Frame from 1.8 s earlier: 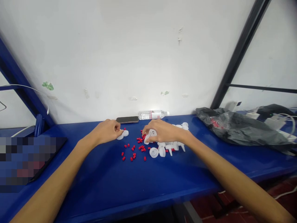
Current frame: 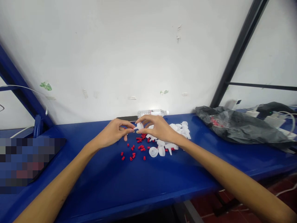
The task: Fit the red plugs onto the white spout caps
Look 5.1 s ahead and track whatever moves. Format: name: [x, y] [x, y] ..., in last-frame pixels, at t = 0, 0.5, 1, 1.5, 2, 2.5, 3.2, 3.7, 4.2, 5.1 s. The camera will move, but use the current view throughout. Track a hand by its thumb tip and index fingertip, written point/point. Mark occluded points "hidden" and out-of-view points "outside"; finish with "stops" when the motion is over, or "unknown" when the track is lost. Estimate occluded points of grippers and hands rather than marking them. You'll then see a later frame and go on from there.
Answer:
white spout cap: [140, 126] [140, 126] [140, 127] [140, 127] [130, 132] [115, 134] hidden hidden hidden hidden
white spout cap: hidden hidden hidden hidden hidden hidden hidden [151, 132] [146, 132] [141, 127]
small red plug: [134, 129] [134, 127] [134, 127] [135, 127] [125, 129] [115, 128] hidden hidden hidden hidden
small red plug: [128, 145] [128, 145] [128, 145] [128, 145] [128, 145] [128, 145] [128, 143] [132, 137] [134, 135] [135, 129]
left hand: [135, 129]/[136, 130] [136, 128]/[137, 126] [128, 129]/[133, 133] [134, 127]/[136, 133] [129, 127]/[126, 133] [117, 129]/[114, 130] [130, 144]/[129, 146] [135, 138]/[132, 140] [134, 135]/[137, 137] [137, 130]/[138, 132]
right hand: [138, 131]/[136, 125] [140, 131]/[138, 124] [140, 132]/[138, 125] [139, 132]/[137, 125] [139, 130]/[136, 124] [141, 128]/[139, 127] [148, 136]/[148, 137] [149, 139]/[149, 136] [143, 132]/[147, 133] [140, 133]/[138, 125]

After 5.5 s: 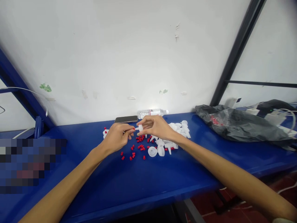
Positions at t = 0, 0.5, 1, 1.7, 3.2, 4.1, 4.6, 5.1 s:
white spout cap: [140, 128] [140, 128] [138, 125] [121, 134] hidden hidden hidden hidden
white spout cap: [152, 152] [152, 152] [152, 152] [150, 149] [140, 128] [140, 125] [135, 127] [124, 136]
small red plug: [135, 129] [136, 129] [135, 122] hidden hidden hidden hidden hidden
small red plug: [122, 154] [122, 154] [122, 154] [122, 154] [133, 131] [133, 125] [131, 123] [123, 130]
left hand: [131, 130]/[135, 136] [132, 130]/[138, 134] [135, 121]/[135, 125] [126, 132]/[125, 133] [134, 131]/[135, 131] [133, 126]/[135, 133] [133, 122]/[134, 127] [124, 132]/[126, 133]
right hand: [138, 135]/[138, 127] [138, 132]/[137, 126] [139, 123]/[142, 127] [148, 152]/[149, 151] [140, 135]/[136, 127] [138, 129]/[135, 123] [138, 124]/[135, 126] [145, 131]/[145, 132]

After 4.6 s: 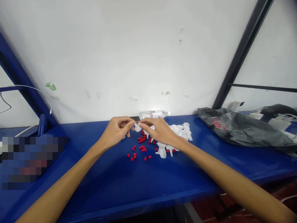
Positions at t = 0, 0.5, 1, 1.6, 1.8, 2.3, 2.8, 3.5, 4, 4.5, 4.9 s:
white spout cap: [137, 128] [126, 136] hidden hidden hidden hidden hidden hidden hidden hidden hidden
white spout cap: hidden [146, 130] [147, 130] [146, 124] [144, 126] [140, 127] [141, 126] [141, 128] [138, 126] hidden hidden
small red plug: [133, 123] [125, 131] hidden hidden hidden hidden hidden hidden hidden hidden hidden
small red plug: [129, 155] [129, 155] [128, 156] [130, 142] [131, 135] [131, 127] [134, 126] [135, 128] [133, 125] hidden hidden
left hand: [136, 122]/[137, 127] [126, 133]/[128, 133] [128, 163]/[132, 157] [133, 145]/[130, 146] [133, 136]/[133, 139] [135, 126]/[134, 128] [137, 126]/[135, 128] [131, 129]/[134, 135] [134, 125]/[135, 129] [128, 130]/[124, 135] [133, 135]/[132, 139]
right hand: [141, 125]/[137, 127] [147, 132]/[146, 133] [146, 133]/[147, 133] [145, 125]/[147, 128] [142, 127]/[146, 127] [140, 133]/[138, 126] [140, 131]/[139, 123] [140, 135]/[138, 126] [142, 126]/[140, 120] [146, 130]/[143, 130] [145, 134]/[150, 133]

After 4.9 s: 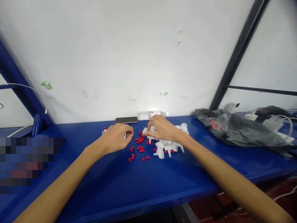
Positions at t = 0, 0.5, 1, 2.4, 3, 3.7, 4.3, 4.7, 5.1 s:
white spout cap: [145, 131] [146, 130] [146, 131] [142, 126] [140, 129] [140, 131] [130, 135] [120, 142] hidden
small red plug: hidden hidden [131, 146] [134, 128] [134, 130] [134, 131] [126, 131] [121, 132] hidden
left hand: [132, 135]/[130, 139] [134, 149]/[130, 148] [129, 148]/[129, 150] [136, 129]/[137, 126] [129, 131]/[133, 135] [128, 132]/[132, 137] [131, 131]/[130, 135] [124, 131]/[124, 134] [126, 134]/[126, 138]
right hand: [143, 134]/[149, 134] [144, 131]/[151, 135] [142, 130]/[148, 134] [139, 133]/[139, 124] [138, 135]/[138, 127] [139, 134]/[138, 129] [147, 126]/[148, 128] [153, 137]/[153, 131] [154, 137]/[153, 132]

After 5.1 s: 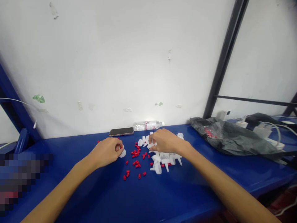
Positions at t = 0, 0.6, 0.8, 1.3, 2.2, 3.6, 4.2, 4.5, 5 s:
white spout cap: [151, 146] [152, 143] [150, 142] [145, 138] [137, 140] [128, 146] [122, 148] hidden hidden
white spout cap: hidden hidden hidden hidden hidden hidden [153, 146] [151, 147] [142, 145]
small red plug: [127, 162] [128, 160] [129, 159] [131, 152] [130, 139] [126, 138] hidden hidden hidden
left hand: [121, 147]/[122, 152] [131, 155]/[130, 159] [129, 159]/[126, 161] [130, 152]/[132, 154] [132, 138]/[132, 138] [130, 136]/[125, 148] [127, 148]/[127, 150] [130, 166]/[131, 167] [131, 167]/[129, 170]
right hand: [151, 149]/[150, 144] [150, 148]/[151, 145] [149, 146]/[151, 144] [146, 140]/[141, 134] [138, 144]/[136, 137] [136, 140]/[136, 142] [152, 148]/[151, 144] [152, 151]/[149, 148] [146, 150]/[139, 145]

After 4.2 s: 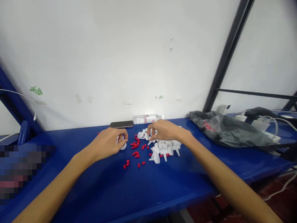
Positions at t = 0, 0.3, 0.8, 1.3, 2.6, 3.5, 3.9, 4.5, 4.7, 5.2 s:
white spout cap: [152, 139] [150, 139] [141, 138] [139, 137] [135, 135] [136, 135] [135, 134] [135, 136] [135, 132] [121, 139]
small red plug: [128, 161] [128, 161] [129, 158] [129, 135] [130, 136] [130, 135] [129, 135] [129, 137] [130, 131] hidden
left hand: [126, 140]/[126, 142] [129, 157]/[130, 158] [130, 158]/[129, 160] [131, 133]/[130, 134] [130, 137]/[130, 146] [134, 135]/[130, 146] [133, 135]/[130, 145] [131, 137]/[129, 147] [132, 131]/[132, 136] [123, 132]/[120, 138]
right hand: [151, 140]/[149, 137] [150, 143]/[148, 141] [145, 142]/[138, 138] [140, 143]/[137, 137] [137, 139]/[130, 133] [137, 139]/[128, 131] [139, 136]/[128, 131] [136, 138]/[128, 132] [134, 137]/[129, 128] [137, 138]/[133, 141]

